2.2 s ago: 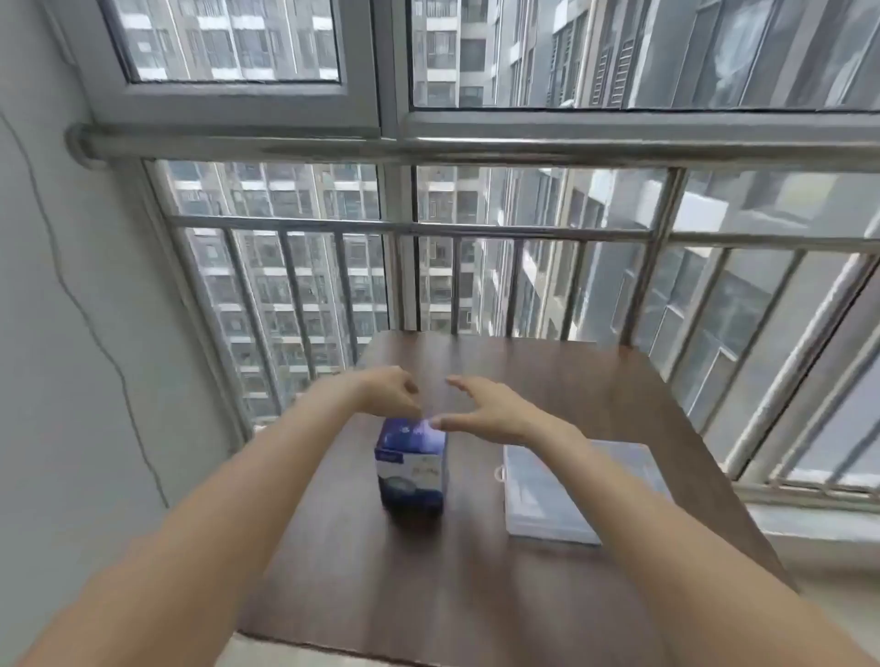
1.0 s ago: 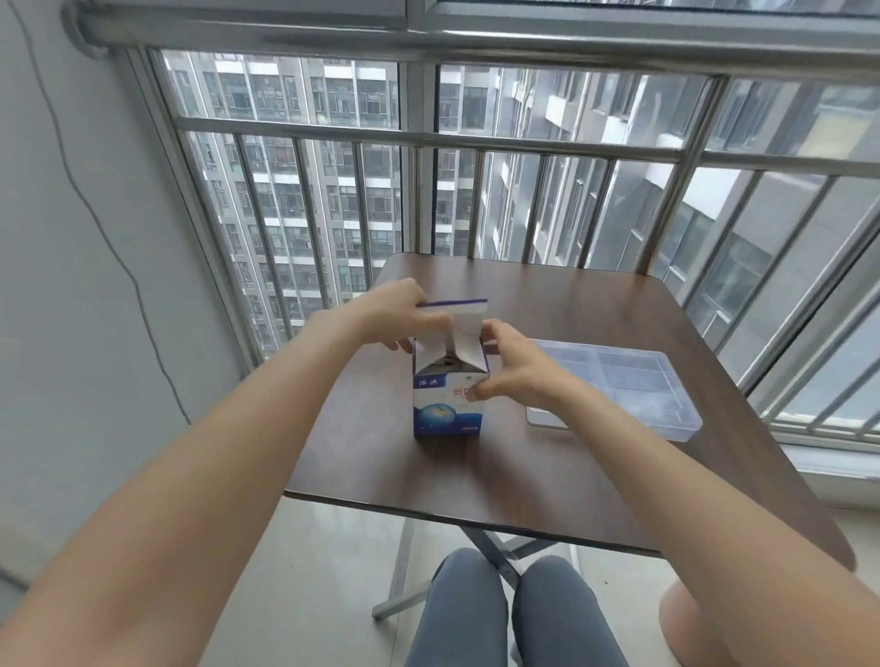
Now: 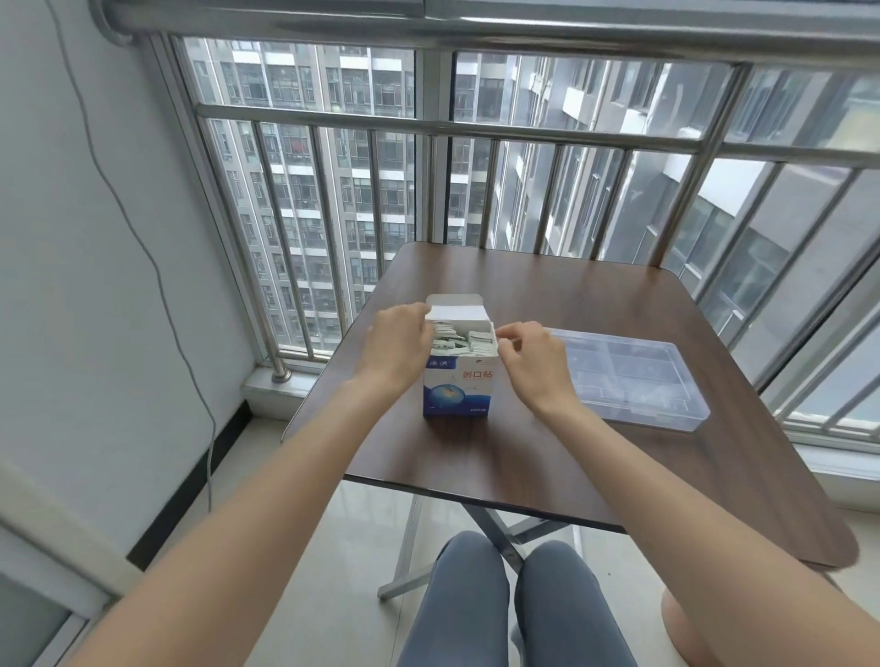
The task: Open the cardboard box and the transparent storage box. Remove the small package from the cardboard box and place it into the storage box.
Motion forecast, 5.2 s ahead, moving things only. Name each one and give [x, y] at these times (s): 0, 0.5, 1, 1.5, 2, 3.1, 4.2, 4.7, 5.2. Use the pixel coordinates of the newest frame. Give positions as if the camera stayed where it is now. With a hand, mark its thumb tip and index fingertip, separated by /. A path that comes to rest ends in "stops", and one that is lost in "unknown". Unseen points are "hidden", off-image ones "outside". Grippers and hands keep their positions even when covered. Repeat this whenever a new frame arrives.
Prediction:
blue and white cardboard box: [458, 377] [436, 369] [436, 369] [436, 369] [436, 369] [436, 369] [454, 380] stops
transparent plastic storage box: [619, 378] [619, 378] [619, 378] [617, 377] [650, 409] [644, 407] [639, 400] stops
left hand: [422, 318]/[430, 315] [508, 344]/[542, 323] [576, 383]/[589, 388] [581, 389]/[591, 387] [592, 375]/[614, 369] [646, 376]/[621, 345] [471, 377]/[464, 325] stops
right hand: [509, 337]/[497, 334] [570, 361]/[554, 342] [694, 405]/[660, 381] [672, 410]/[653, 370] [692, 405]/[706, 389] [718, 425]/[685, 374] [487, 321]/[488, 323] [472, 325]/[479, 322] [481, 309]/[482, 305]

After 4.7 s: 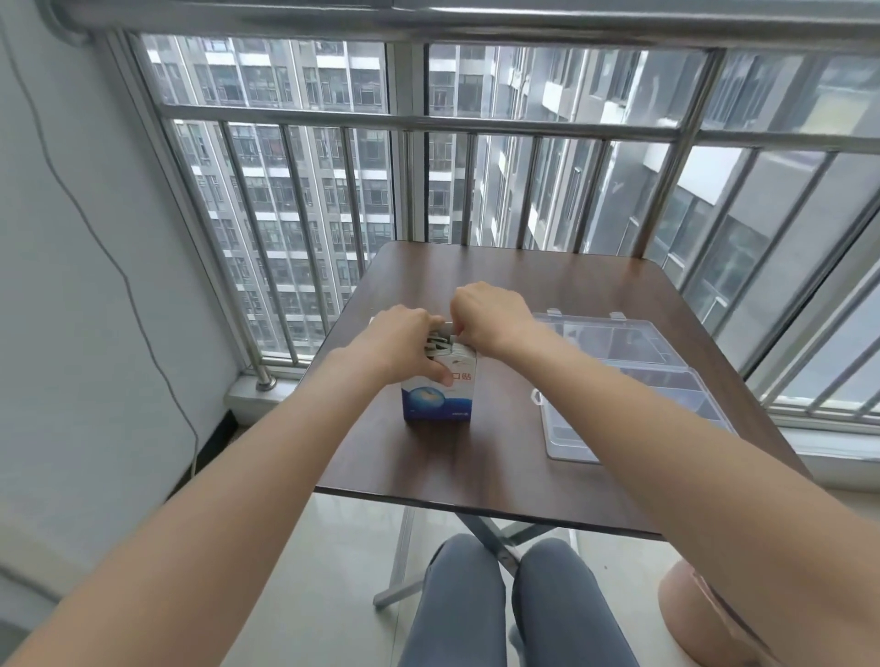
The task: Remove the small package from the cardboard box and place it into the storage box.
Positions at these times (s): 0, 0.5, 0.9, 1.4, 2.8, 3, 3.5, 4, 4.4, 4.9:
blue and white cardboard box: [439, 382] [440, 380] [437, 376] [422, 368] stops
bunch of white bandage packets: hidden [458, 326] [474, 305] [548, 344] [555, 349] [542, 345] [536, 350] [538, 358] [550, 365] [550, 361]
white and green bandage packet: hidden hidden hidden hidden [589, 398] [607, 388] [587, 440] [590, 452] stops
left hand: [454, 379]/[448, 324] [452, 378]/[444, 325] [450, 377]/[439, 333] [558, 334]/[556, 362] [592, 383]/[584, 362] [578, 374]/[569, 357] [565, 375]/[561, 364] [562, 380]/[557, 373] [572, 382]/[571, 383] [573, 393]/[566, 391]
right hand: [452, 324]/[458, 322] [460, 308]/[461, 304] [492, 279]/[491, 272] [573, 328]/[567, 314] [607, 380]/[607, 373] [628, 369]/[625, 373] [601, 422]/[601, 419] [580, 414]/[599, 439] [607, 383]/[597, 368] [611, 389]/[617, 385]

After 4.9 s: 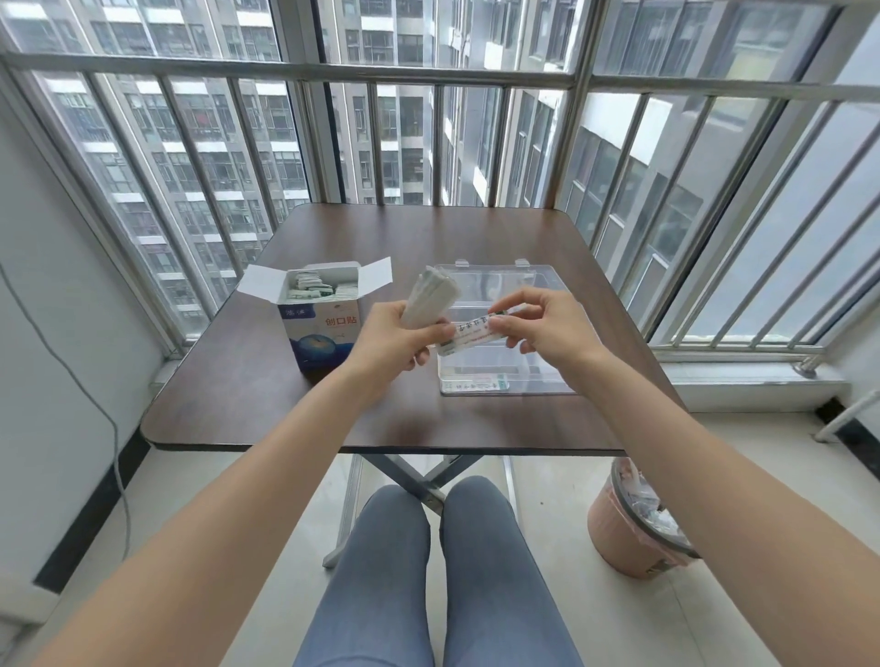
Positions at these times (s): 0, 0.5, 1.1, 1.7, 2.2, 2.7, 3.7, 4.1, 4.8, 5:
bunch of white bandage packets: [428, 300] [446, 313] [445, 314] [456, 324] [433, 306] [441, 316] [436, 301] [431, 303] [438, 310] [442, 314]
white and green bandage packet: [469, 334] [472, 373] [471, 378] [474, 381] [474, 381] [474, 381] [474, 381] hidden hidden hidden
white and green bandage packet: hidden hidden hidden hidden [459, 332] [455, 343] [472, 339] [470, 372] [470, 379] [476, 379]
left hand: [452, 329]/[444, 328] [447, 334]/[447, 339] [454, 335]/[454, 342] [458, 311]/[475, 333] [447, 318]/[448, 316] [452, 317]/[461, 316] [441, 314]/[449, 312] [433, 310]/[441, 317] [448, 324]/[455, 324] [453, 331]/[462, 326]
right hand: [488, 323]/[492, 318] [490, 354]/[489, 355] [494, 360]/[483, 357] [477, 327]/[479, 317] [484, 323]/[488, 324] [475, 329]/[481, 325] [492, 347]/[497, 331] [489, 362]/[480, 360] [477, 347]/[495, 373] [482, 309]/[477, 316]

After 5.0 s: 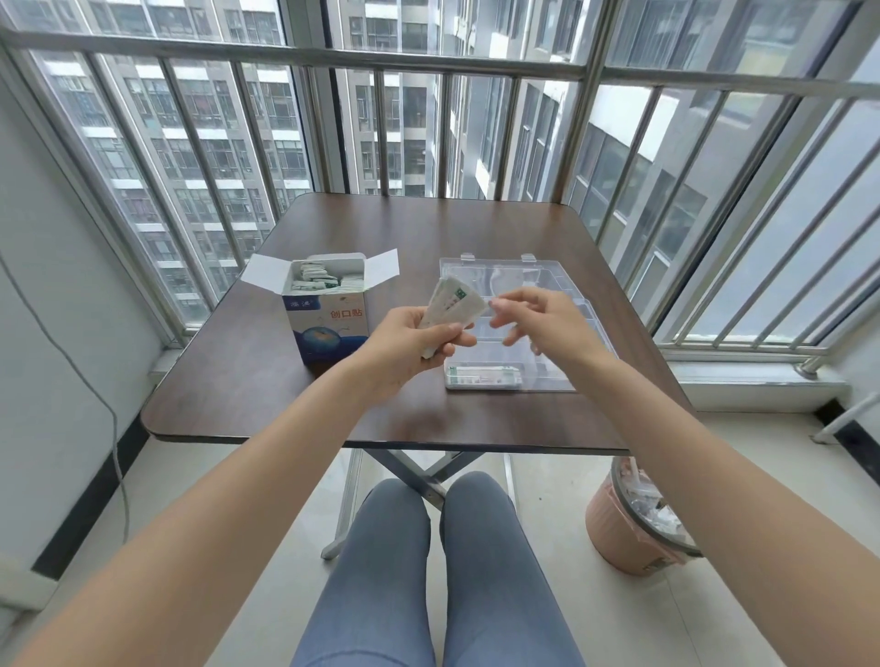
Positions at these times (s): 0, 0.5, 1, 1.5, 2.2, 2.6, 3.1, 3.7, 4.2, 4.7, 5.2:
bunch of white bandage packets: [450, 308] [439, 299] [430, 291] [476, 318] [475, 327] [472, 317] [471, 303] [453, 293] [462, 300] [473, 322] hidden
white and green bandage packet: hidden [472, 316] [479, 366] [481, 374] [489, 377] [485, 379] [485, 379] hidden hidden hidden hidden
white and green bandage packet: hidden hidden hidden hidden hidden hidden [472, 329] [479, 374] stops
left hand: [461, 325]/[469, 321] [449, 306]/[459, 306] [440, 297]/[452, 302] [471, 329]/[479, 336] [468, 335]/[470, 344] [470, 326]/[477, 332] [474, 304]/[492, 324] [451, 299]/[464, 311] [463, 309]/[475, 319] [469, 303]/[489, 327] [466, 312]/[482, 322]
right hand: [491, 304]/[486, 311] [502, 313]/[504, 313] [499, 357]/[503, 353] [498, 354]/[487, 352] [523, 338]/[519, 346] [526, 339]/[522, 352] [490, 315]/[495, 305] [499, 356]/[502, 353] [505, 344]/[508, 347] [487, 328]/[490, 310] [495, 319]/[503, 318]

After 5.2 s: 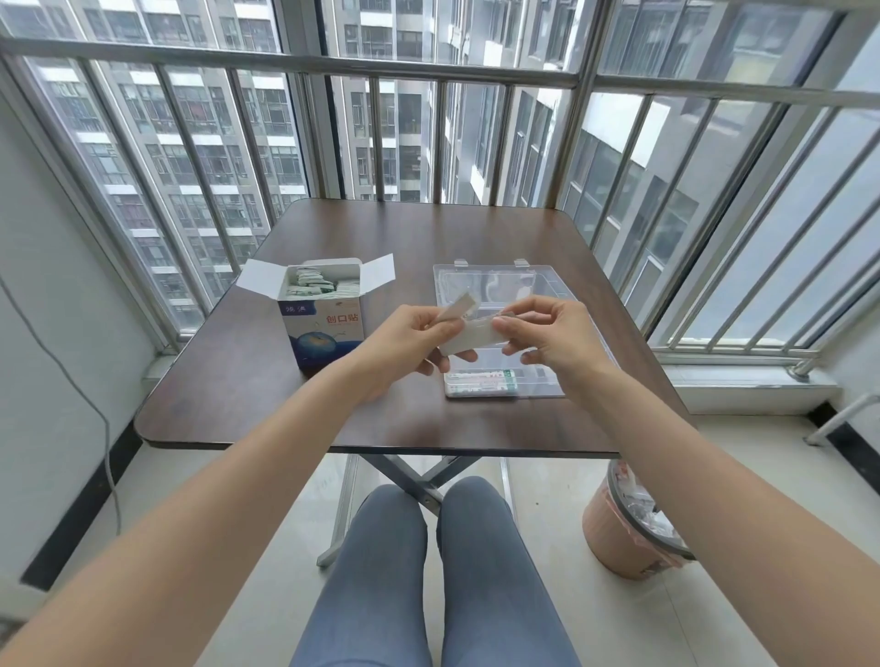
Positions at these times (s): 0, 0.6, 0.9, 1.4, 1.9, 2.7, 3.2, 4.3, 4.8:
white and green bandage packet: [472, 336] [477, 367] [475, 374] [477, 376] [484, 376] hidden hidden hidden hidden
white and green bandage packet: [457, 309] [433, 299] [459, 326] [459, 328] [481, 336] [490, 370] [485, 371] [480, 378] [481, 380]
left hand: [461, 317]/[478, 326] [436, 302]/[454, 320] [446, 310]/[464, 338] [456, 328]/[455, 321] [476, 335]/[474, 330] [476, 356]/[483, 353] [474, 357]/[481, 351] [474, 357]/[459, 351] [343, 310]/[321, 240]
right hand: [491, 323]/[498, 323] [496, 367]/[493, 356] [494, 361]/[486, 357] [497, 361]/[492, 364] [528, 339]/[517, 337] [510, 358]/[507, 358] [504, 364]/[501, 362] [515, 356]/[510, 351] [387, 261]/[373, 256]

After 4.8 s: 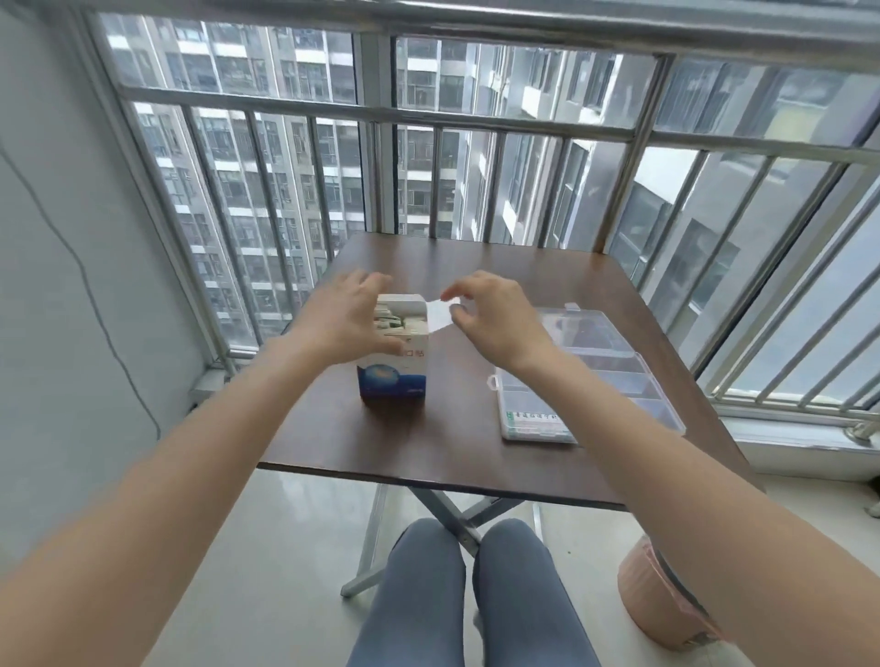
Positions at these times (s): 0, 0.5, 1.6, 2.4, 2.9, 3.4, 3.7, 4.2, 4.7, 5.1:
bunch of white bandage packets: hidden hidden [431, 271] [524, 341] [484, 333] [497, 349] [494, 346] [472, 327] [484, 341] [512, 360]
white and green bandage packet: hidden hidden hidden [550, 363] [548, 375] [531, 422] [538, 422] [538, 422] hidden hidden
white and green bandage packet: hidden hidden hidden hidden hidden hidden hidden [542, 386] [532, 420] [540, 423]
left hand: [409, 345]/[391, 278] [381, 355]/[368, 304] [422, 323]/[386, 254] [540, 353]/[543, 347] [490, 342]/[495, 343] [507, 354]/[509, 352] [506, 354]/[510, 351] [487, 334]/[492, 339] [498, 347]/[505, 351] [528, 375]/[529, 369]
right hand: [456, 302]/[441, 295] [412, 314]/[415, 319] [447, 249]/[444, 248] [558, 344]/[560, 331] [568, 371]/[577, 360] [545, 408]/[539, 407] [537, 361]/[536, 369] [555, 383]/[556, 376] [536, 408]/[542, 406] [525, 375]/[527, 352]

